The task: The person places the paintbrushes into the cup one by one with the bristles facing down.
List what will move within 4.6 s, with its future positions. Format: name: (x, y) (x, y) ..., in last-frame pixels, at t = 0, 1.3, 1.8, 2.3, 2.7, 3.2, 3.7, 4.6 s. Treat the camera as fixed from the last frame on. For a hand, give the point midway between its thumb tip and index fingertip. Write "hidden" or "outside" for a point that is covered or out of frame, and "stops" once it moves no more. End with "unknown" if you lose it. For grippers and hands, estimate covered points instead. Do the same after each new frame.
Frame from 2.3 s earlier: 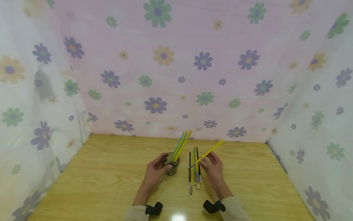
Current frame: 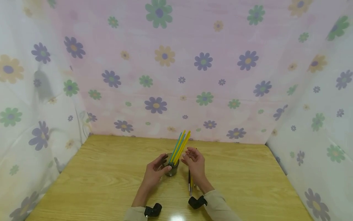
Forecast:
right hand: (181, 151) (201, 162) (197, 166) (196, 167) (198, 167) stops

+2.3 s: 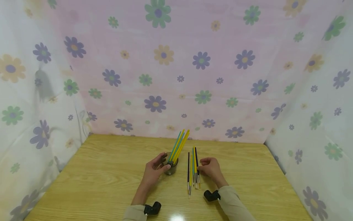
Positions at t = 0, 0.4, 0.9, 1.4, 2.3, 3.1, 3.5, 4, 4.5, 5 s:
thick dark purple paintbrush: (197, 167) (198, 167) (197, 167) (197, 167) (201, 166) (199, 160) (196, 154) (194, 147) (185, 147) (180, 153)
right hand: (195, 165) (197, 165) (196, 164) (195, 162) (197, 162) (198, 156) (193, 151) (191, 145) (181, 146) (178, 147)

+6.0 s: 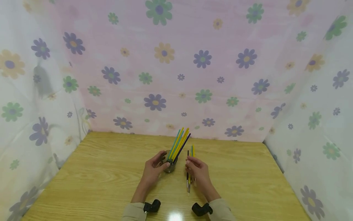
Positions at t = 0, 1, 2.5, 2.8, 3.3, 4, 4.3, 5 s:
wide yellow paintbrush: hidden (195, 163) (200, 158) (201, 148) (192, 143) (181, 151) stops
right hand: (184, 159) (191, 160) (198, 154) (195, 148) (186, 143) (179, 148) (179, 150) (192, 157)

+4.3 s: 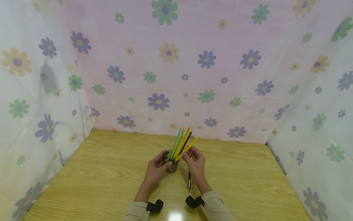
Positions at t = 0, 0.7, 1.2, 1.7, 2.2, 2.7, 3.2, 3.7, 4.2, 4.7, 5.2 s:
teal green paintbrush: (194, 166) (194, 166) (194, 166) (196, 166) (197, 165) (198, 165) (198, 165) (196, 164) (201, 147) (191, 141) (183, 151)
right hand: (181, 150) (194, 157) (193, 161) (194, 162) (193, 164) (193, 163) (194, 163) (193, 163) (196, 148) (185, 142) (180, 146)

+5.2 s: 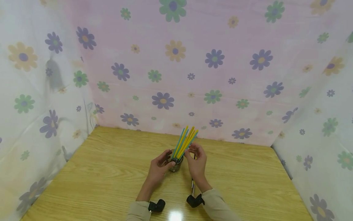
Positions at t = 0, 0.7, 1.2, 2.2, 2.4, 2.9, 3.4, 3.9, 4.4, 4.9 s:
slim yellow paintbrush: (195, 174) (195, 174) (195, 174) (199, 176) (199, 176) (201, 177) (200, 177) (203, 176) (199, 172) (200, 157)
right hand: (183, 147) (193, 155) (198, 162) (196, 168) (196, 170) (199, 170) (198, 169) (199, 168) (199, 162) (199, 152)

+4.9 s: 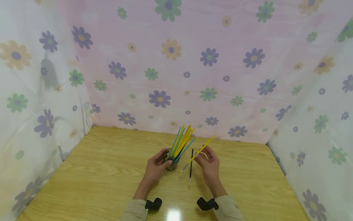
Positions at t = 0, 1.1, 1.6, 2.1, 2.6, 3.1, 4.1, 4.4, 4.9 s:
slim yellow paintbrush: (196, 155) (183, 151) (184, 151) (184, 151) (184, 151) (184, 151) (184, 151) hidden hidden
thin dark purple paintbrush: (191, 168) (191, 168) (191, 168) (191, 168) (191, 168) (193, 167) (201, 144) (192, 143) (183, 149)
right hand: (195, 150) (180, 145) (185, 151) (192, 156) (187, 163) (189, 162) (196, 144) (188, 142) (179, 146)

